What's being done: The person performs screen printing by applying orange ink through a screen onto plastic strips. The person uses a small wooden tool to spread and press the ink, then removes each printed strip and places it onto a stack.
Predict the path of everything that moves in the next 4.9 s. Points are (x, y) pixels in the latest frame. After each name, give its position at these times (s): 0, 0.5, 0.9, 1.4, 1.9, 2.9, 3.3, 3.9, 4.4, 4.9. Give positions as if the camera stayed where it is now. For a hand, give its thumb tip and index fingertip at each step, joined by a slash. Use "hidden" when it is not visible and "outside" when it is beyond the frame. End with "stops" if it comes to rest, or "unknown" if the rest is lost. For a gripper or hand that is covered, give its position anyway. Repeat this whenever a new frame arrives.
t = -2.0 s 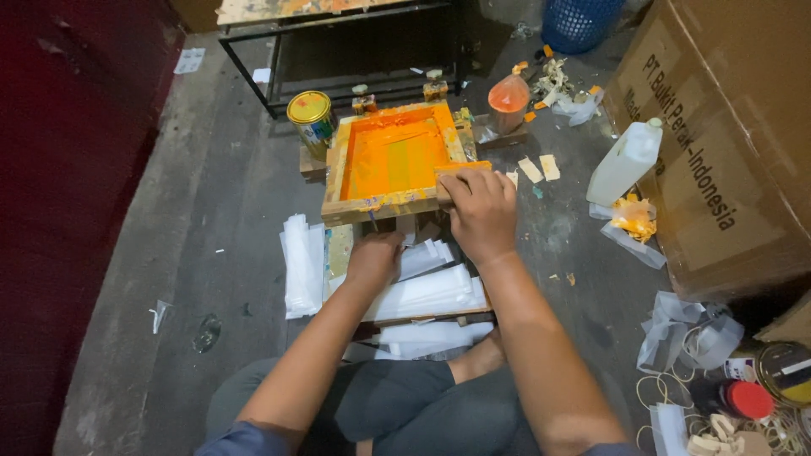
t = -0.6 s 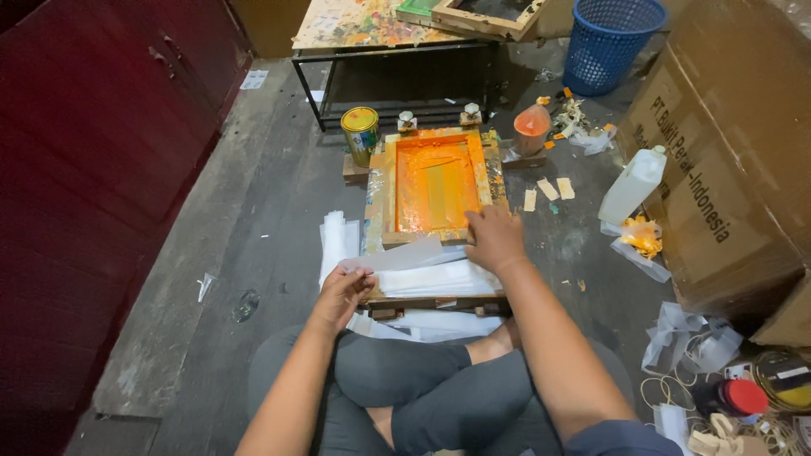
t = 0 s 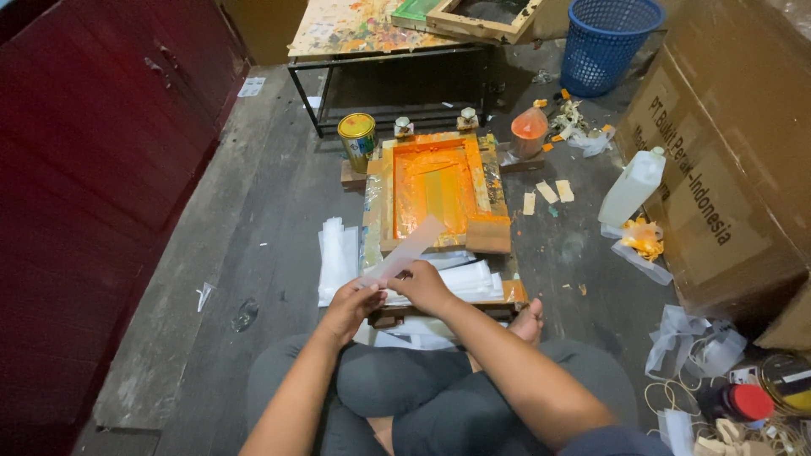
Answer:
left hand: (377, 286)/(375, 286) (377, 284)/(378, 285) (374, 282)/(375, 283) (363, 279)/(367, 278) (359, 273)/(364, 266) (373, 281)/(369, 266) stops
right hand: (383, 281)/(387, 279) (389, 263)/(396, 269) (414, 237)/(417, 238) (435, 228)/(430, 219) (447, 224)/(440, 219) (443, 223)/(443, 209) (417, 241)/(421, 245) (386, 280)/(387, 280) (408, 257)/(405, 250) (421, 237)/(425, 236)

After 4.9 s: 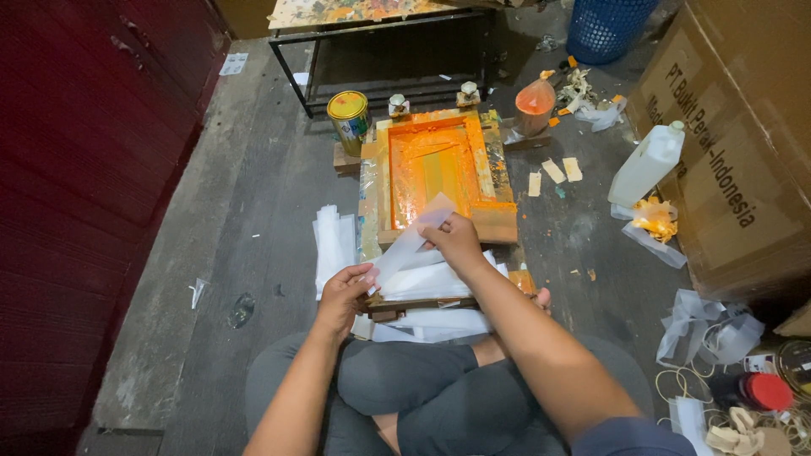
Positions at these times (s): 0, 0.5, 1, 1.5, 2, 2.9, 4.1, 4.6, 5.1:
translucent plastic strip: (409, 239) (410, 242) (414, 242) (416, 240) (409, 244) (318, 244) (327, 247) hidden hidden
left hand: (373, 279)/(370, 265) (373, 280)/(369, 265) (375, 279)/(372, 265) (377, 278)/(374, 264) (372, 277)/(372, 265) (324, 275)/(324, 268) (339, 279)/(319, 266) (334, 264)/(308, 248) (390, 270)/(385, 250)
right hand: (420, 230)/(423, 229) (441, 218)/(440, 209) (450, 209)/(449, 199) (451, 207)/(451, 199) (449, 210)/(450, 205) (324, 217)/(321, 215) (333, 250)/(324, 236) (451, 242)/(442, 227) (467, 248)/(460, 243)

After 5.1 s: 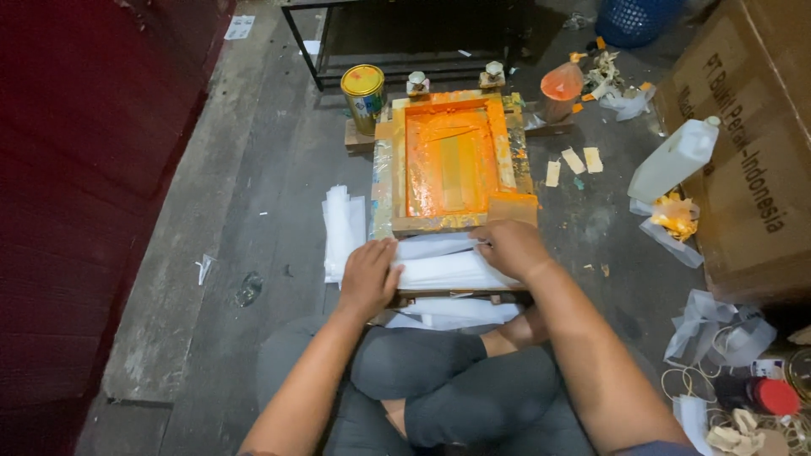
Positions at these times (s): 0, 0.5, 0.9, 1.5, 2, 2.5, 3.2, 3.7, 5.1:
left hand: (402, 265)/(396, 244) (423, 285)/(407, 246) (424, 285)/(409, 249) (423, 286)/(410, 255) (420, 280)/(408, 250) (422, 284)/(418, 254) (422, 283)/(420, 258) (425, 287)/(423, 256) (420, 280)/(419, 262)
right hand: (480, 246)/(474, 239) (484, 241)/(473, 227) (492, 236)/(482, 206) (493, 227)/(483, 207) (495, 231)/(484, 210) (492, 224)/(483, 208) (491, 228)/(485, 212) (467, 251)/(461, 219) (462, 276)/(460, 265)

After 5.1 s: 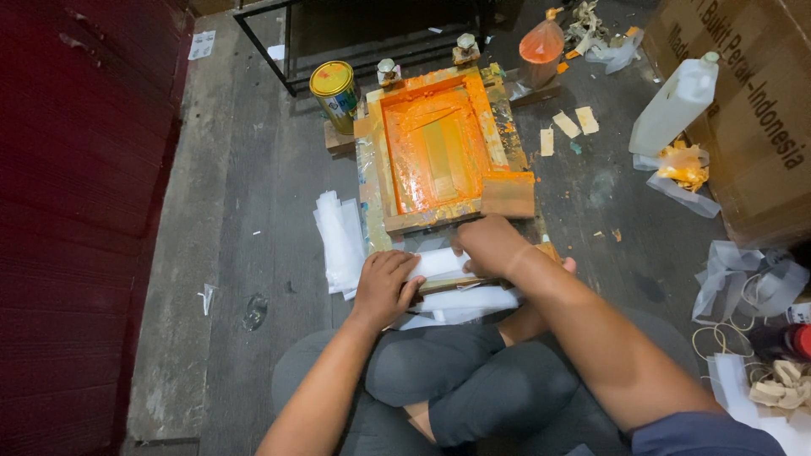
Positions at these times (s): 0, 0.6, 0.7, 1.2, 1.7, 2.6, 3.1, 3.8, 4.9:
translucent plastic strip with white end: (437, 258) (437, 256) (436, 254) (433, 230) (446, 217) (426, 253) (414, 257) (418, 221) (451, 223)
left hand: (422, 278)/(418, 260) (405, 269)/(414, 261) (403, 266)/(411, 259) (380, 253)/(380, 252) (403, 260)/(401, 256) (424, 267)/(420, 262) (397, 251)/(394, 249) (372, 246)/(368, 240) (407, 259)/(403, 253)
right hand: (466, 267)/(462, 256) (468, 265)/(463, 252) (468, 260)/(469, 245) (465, 223)/(458, 216) (468, 199)/(471, 199) (432, 251)/(427, 241) (431, 265)/(430, 265) (472, 197)/(471, 189) (438, 242)/(443, 237)

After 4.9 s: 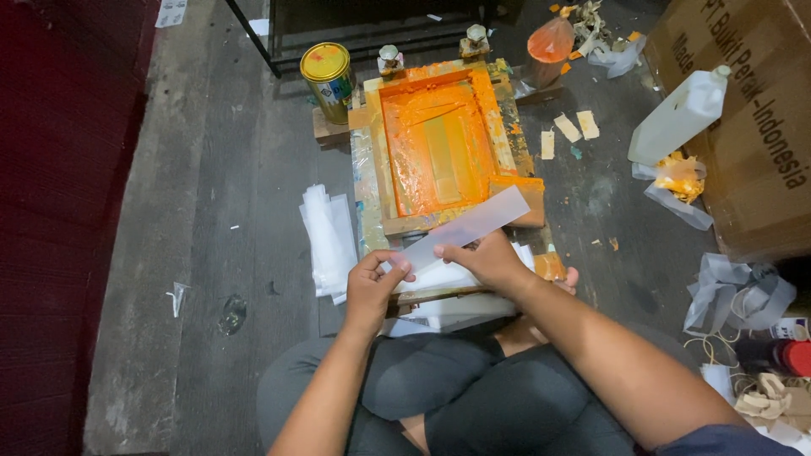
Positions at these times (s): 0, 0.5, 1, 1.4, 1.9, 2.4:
translucent plastic strip with white end: (456, 231) (439, 228) (428, 229) stops
left hand: (407, 267)/(402, 260) (391, 256)/(390, 255) (383, 258)/(381, 259) (376, 257)/(374, 258) stops
right hand: (442, 251)/(446, 245) (458, 223)/(462, 222) (469, 212)/(470, 210) (476, 201)/(474, 198) (475, 202)/(474, 198) (469, 207)/(469, 201)

